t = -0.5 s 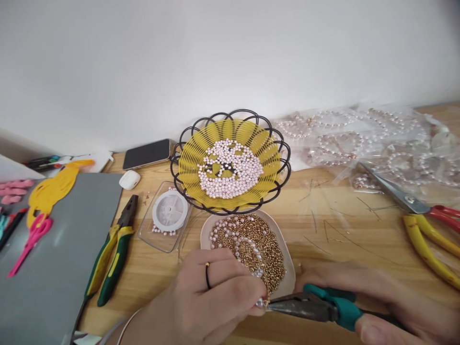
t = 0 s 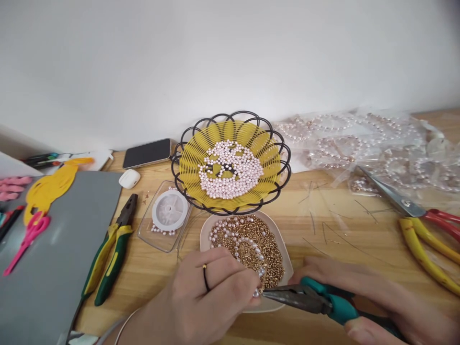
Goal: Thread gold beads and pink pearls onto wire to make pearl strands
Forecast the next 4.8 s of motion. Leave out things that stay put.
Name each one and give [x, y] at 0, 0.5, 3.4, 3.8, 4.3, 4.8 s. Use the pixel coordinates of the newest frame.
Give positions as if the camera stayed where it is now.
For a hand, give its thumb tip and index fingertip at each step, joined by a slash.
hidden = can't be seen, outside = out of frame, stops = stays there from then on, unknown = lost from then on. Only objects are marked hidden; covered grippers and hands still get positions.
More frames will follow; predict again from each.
teal-handled needle-nose pliers: hidden hidden [323, 239] [325, 242] [331, 248] [333, 243]
pink pearl bracelet with gold clasp: [255, 257] [255, 255] [262, 271] [260, 283] [252, 291] [258, 323]
left hand: [254, 287]/[258, 295] [291, 336]/[276, 301] [261, 289]/[247, 302] [252, 279]/[240, 308] [247, 283]/[240, 299] outside/[256, 344]

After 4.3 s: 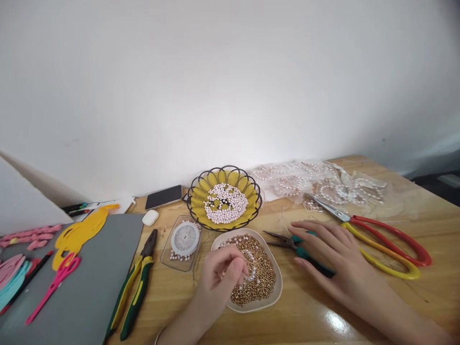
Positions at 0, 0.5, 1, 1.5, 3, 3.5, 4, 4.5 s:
pink pearl bracelet with gold clasp: [249, 268] [253, 279] [248, 285] [253, 280] [248, 276] [245, 269] [236, 268] [239, 262]
left hand: [244, 257]/[245, 283] [253, 284]/[254, 291] [251, 293]/[253, 302] [251, 291]/[262, 314] [174, 207]/[175, 194] [181, 199]/[180, 191] [249, 280]/[240, 266] [238, 267]/[238, 267]
right hand: [296, 254]/[286, 233] [249, 278]/[241, 274] [249, 273]/[254, 295] [250, 280]/[252, 300] [248, 264]/[251, 281] [249, 262]/[251, 276] unknown

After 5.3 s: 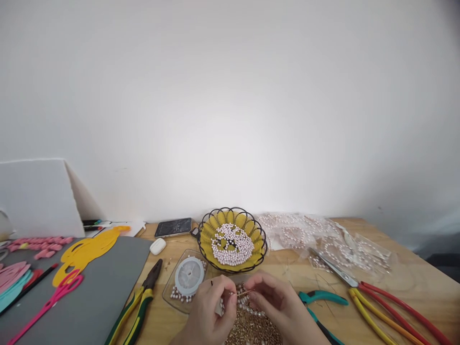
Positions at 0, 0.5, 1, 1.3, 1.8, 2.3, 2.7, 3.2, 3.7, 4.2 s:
pink pearl bracelet with gold clasp: [244, 302] [243, 291] [242, 304] [253, 311] [251, 306] [245, 312] [241, 313] [233, 318] [230, 312] [234, 313]
left hand: [228, 292]/[233, 303] [234, 291]/[236, 301] [227, 279]/[238, 293] [225, 273]/[233, 287] [225, 265]/[228, 275] [227, 267]/[229, 285] [235, 272]/[235, 294] [230, 267]/[229, 289] [226, 264]/[228, 286] [233, 269]/[233, 291]
right hand: [246, 290]/[244, 292] [252, 280]/[249, 278] [239, 298]/[240, 294] [243, 293]/[240, 293] [243, 295]/[235, 287] [243, 300]/[243, 313] [247, 288]/[247, 300] [244, 305]/[239, 303] [246, 297]/[248, 309] [253, 284]/[255, 291]

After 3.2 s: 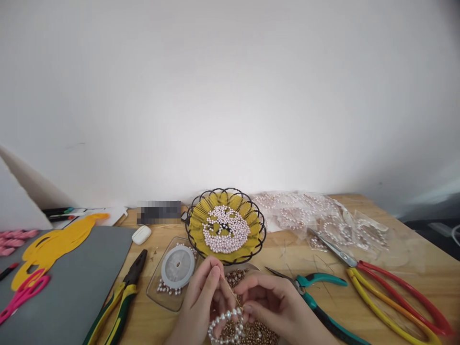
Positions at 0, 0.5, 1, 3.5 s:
pink pearl bracelet with gold clasp: [226, 322] [224, 317] [228, 316] [246, 315]
left hand: [223, 264]/[222, 283] [219, 260]/[220, 280] [227, 265]/[227, 284] [251, 313]/[249, 300]
right hand: [240, 306]/[233, 300] [243, 301]/[246, 313] [250, 284]/[252, 286] [254, 279]/[247, 284]

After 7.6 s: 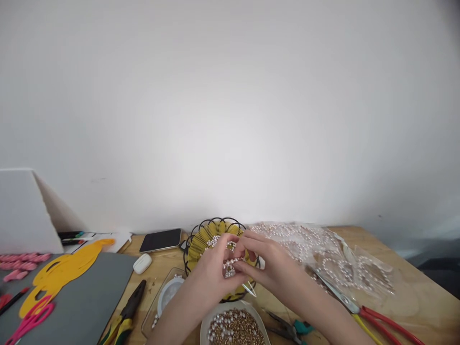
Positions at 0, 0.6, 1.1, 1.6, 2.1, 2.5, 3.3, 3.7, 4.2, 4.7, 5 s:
pink pearl bracelet with gold clasp: [230, 265] [288, 295] [262, 275] [264, 260] [259, 262] [258, 261] [251, 267] [255, 276] [248, 266] [240, 275] [240, 279]
small clear plastic bag: [241, 278] [232, 263] [238, 264] [245, 262] [249, 269] [250, 269] [251, 267] [255, 272] [246, 264] [246, 271] [247, 276]
left hand: [248, 276]/[244, 248] [231, 258]/[237, 247] [238, 256]/[244, 261] [234, 262]/[241, 272] [243, 274]/[249, 281] [241, 269]/[249, 276] [248, 262]/[255, 257] [250, 261]/[249, 261] [245, 242]/[253, 246] [247, 264]/[247, 287] [248, 267]/[247, 294]
right hand: [238, 263]/[237, 268] [280, 271]/[283, 278] [260, 260]/[264, 266] [263, 250]/[270, 257] [266, 247]/[268, 254] [265, 246]/[266, 253] [257, 255]/[254, 266] [256, 254]/[256, 263] [266, 237]/[261, 247] [253, 254]/[245, 264] [262, 260]/[261, 274]

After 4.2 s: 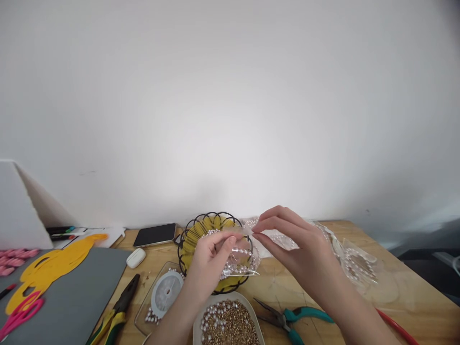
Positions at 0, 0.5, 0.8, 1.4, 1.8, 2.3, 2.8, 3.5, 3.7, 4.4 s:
pink pearl bracelet with gold clasp: [241, 259] [233, 267] [233, 271] [221, 256] [217, 253] [222, 254] [238, 253] [240, 255] [240, 259] [248, 277]
small clear plastic bag: [239, 257] [238, 264] [240, 268] [225, 252] [219, 253] [225, 255] [238, 253] [241, 251] [240, 257] [250, 273]
left hand: [238, 235]/[246, 239] [240, 257]/[239, 279] [241, 260]/[239, 285] [225, 233]/[233, 231] [214, 228]/[221, 227] [228, 230]/[235, 235] [230, 230]/[235, 228] [220, 240]/[233, 242] [218, 238]/[233, 227] [220, 251]/[225, 258]
right hand: [259, 230]/[254, 239] [246, 247]/[238, 257] [255, 252]/[253, 266] [284, 218]/[288, 225] [271, 264]/[270, 263] [314, 282]/[317, 294] [248, 233]/[240, 241] [248, 227]/[238, 235] [248, 232]/[240, 232] [264, 241]/[266, 251]

